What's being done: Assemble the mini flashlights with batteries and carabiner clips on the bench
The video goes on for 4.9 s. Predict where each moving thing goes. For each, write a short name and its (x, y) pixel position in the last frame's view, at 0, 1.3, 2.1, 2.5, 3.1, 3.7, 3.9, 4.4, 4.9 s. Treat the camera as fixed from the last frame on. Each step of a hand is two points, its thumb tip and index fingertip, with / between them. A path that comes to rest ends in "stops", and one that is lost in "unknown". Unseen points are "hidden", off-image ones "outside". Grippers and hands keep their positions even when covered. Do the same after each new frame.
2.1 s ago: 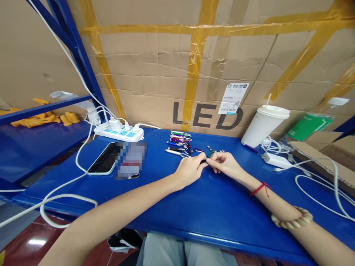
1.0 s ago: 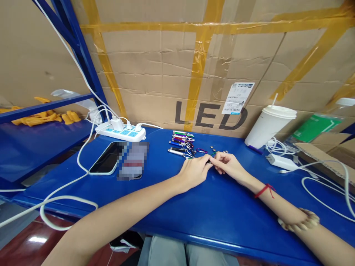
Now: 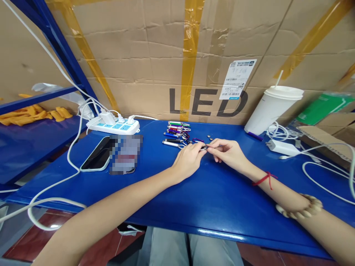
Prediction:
black mini flashlight: (203, 149) (202, 154) (208, 162) (207, 155) (208, 150) (208, 154) (206, 153) (207, 151) (210, 158)
left hand: (205, 150)/(206, 149) (205, 154)/(210, 153) (217, 166)/(213, 159) (213, 159)/(212, 156) (206, 152)/(210, 152) (206, 155)/(211, 155) (205, 154)/(210, 152) (208, 153)/(211, 150) (210, 160)/(216, 159)
right hand: (207, 150)/(209, 151) (204, 153)/(218, 161) (221, 140)/(219, 137) (218, 147)/(217, 147) (216, 152)/(210, 149) (210, 156)/(214, 158) (209, 155)/(213, 157) (212, 153)/(214, 154) (212, 163)/(220, 150)

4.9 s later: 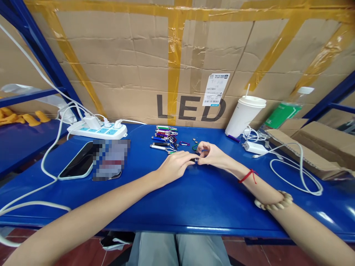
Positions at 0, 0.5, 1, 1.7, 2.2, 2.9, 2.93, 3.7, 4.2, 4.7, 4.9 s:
black mini flashlight: (194, 160) (192, 153) (193, 157) (190, 158) (189, 156) (187, 152) (186, 152) (179, 149) stops
left hand: (193, 160)/(199, 160) (191, 153)/(195, 156) (192, 158)/(197, 162) (191, 159)/(193, 159) (190, 157)/(191, 157) (191, 153)/(193, 154) (190, 152)/(192, 154) (187, 150)/(182, 150) (187, 151)/(182, 151) (188, 147)/(184, 151) (190, 149)/(185, 152)
right hand: (195, 163)/(202, 152) (197, 152)/(194, 149) (198, 158)/(195, 161) (192, 158)/(200, 162) (191, 156)/(198, 160) (195, 150)/(192, 145) (197, 148)/(194, 144) (210, 149)/(209, 151) (210, 155)/(204, 147) (193, 154)/(192, 152) (192, 155)/(191, 155)

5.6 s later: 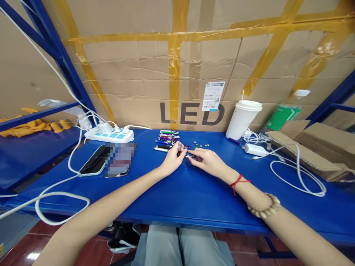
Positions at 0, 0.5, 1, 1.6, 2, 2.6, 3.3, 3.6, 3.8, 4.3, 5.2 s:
black mini flashlight: (180, 151) (183, 153) (182, 153) (186, 151) (186, 152) (185, 152) (179, 158) hidden hidden hidden (157, 150)
left hand: (186, 149)/(182, 151) (189, 151)/(185, 155) (189, 151)/(184, 154) (191, 152)/(191, 152) (191, 154)/(190, 155) (190, 152)/(189, 155) (183, 159)/(180, 162) (181, 156)/(172, 157) (177, 155)/(170, 154) (171, 148)/(165, 146) (186, 156)/(182, 151)
right hand: (190, 159)/(185, 154) (191, 161)/(191, 162) (189, 159)/(191, 162) (194, 149)/(189, 145) (193, 151)/(187, 146) (192, 151)/(186, 146) (187, 159)/(181, 155) (186, 162)/(182, 161) (187, 163)/(182, 162) (188, 163)/(182, 162) (215, 143)/(225, 136)

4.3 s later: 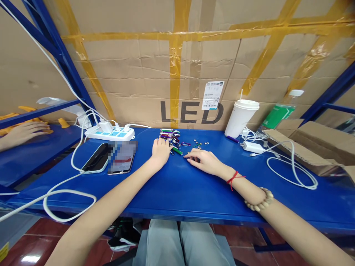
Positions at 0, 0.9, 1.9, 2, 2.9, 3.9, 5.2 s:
blue mini flashlight: (232, 139) hidden (217, 140) (212, 141) (206, 145) (187, 145) (190, 153)
green mini flashlight body: (177, 151) (177, 151) (177, 151) (177, 151) (185, 153) (187, 153) hidden
left hand: (172, 146)/(166, 143) (187, 153)/(183, 148) (172, 140)/(176, 139) (175, 143)/(177, 143) (189, 153)/(187, 151) (186, 147)/(190, 146) (193, 156)/(191, 156)
right hand: (189, 160)/(183, 159) (215, 141)/(224, 134) (219, 138)/(217, 136) (214, 137)/(213, 136) (203, 140)/(207, 141) (201, 146)/(200, 140) (197, 150)/(197, 151)

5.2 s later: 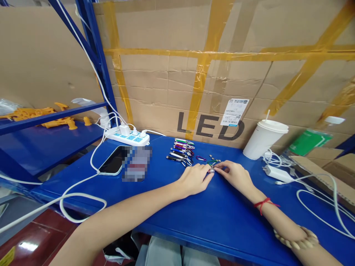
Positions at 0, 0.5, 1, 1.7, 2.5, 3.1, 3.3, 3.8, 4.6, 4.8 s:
blue mini flashlight: (211, 171) (207, 166) (207, 168) (206, 163) (209, 166) (209, 165) (209, 166) (205, 164) (206, 165) (209, 166)
left hand: (212, 174)/(209, 173) (208, 168)/(206, 168) (209, 170)/(207, 169) (207, 164)/(207, 165) (212, 169)/(210, 170) (211, 169)/(210, 169) (210, 168)/(210, 168) (208, 166)/(208, 164) (210, 168)/(208, 165) (211, 169)/(209, 167)
right hand: (216, 167)/(215, 168) (211, 166)/(209, 166) (212, 169)/(209, 169) (222, 161)/(218, 158) (221, 165)/(220, 166) (219, 162)/(216, 160) (216, 168)/(212, 166) (223, 161)/(217, 157) (220, 160)/(217, 160) (216, 166)/(213, 164)

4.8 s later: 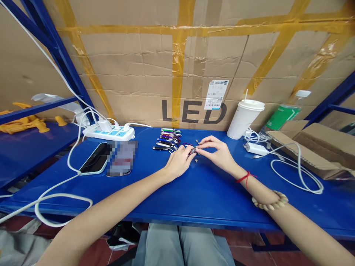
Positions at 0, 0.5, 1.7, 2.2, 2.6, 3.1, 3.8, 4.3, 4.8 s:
left hand: (195, 154)/(194, 152) (192, 151)/(193, 145) (192, 152)/(192, 148) (193, 152)/(192, 146) (194, 153)/(195, 149) (193, 151)/(197, 149) (192, 153)/(197, 151) (194, 157)/(196, 159) (195, 158)/(197, 159)
right hand: (198, 149)/(196, 148) (199, 149)/(197, 146) (201, 146)/(199, 145) (203, 142)/(201, 141) (202, 144)/(201, 144) (201, 147)/(199, 146) (198, 153)/(199, 154) (200, 156)/(200, 160) (198, 159)/(204, 161)

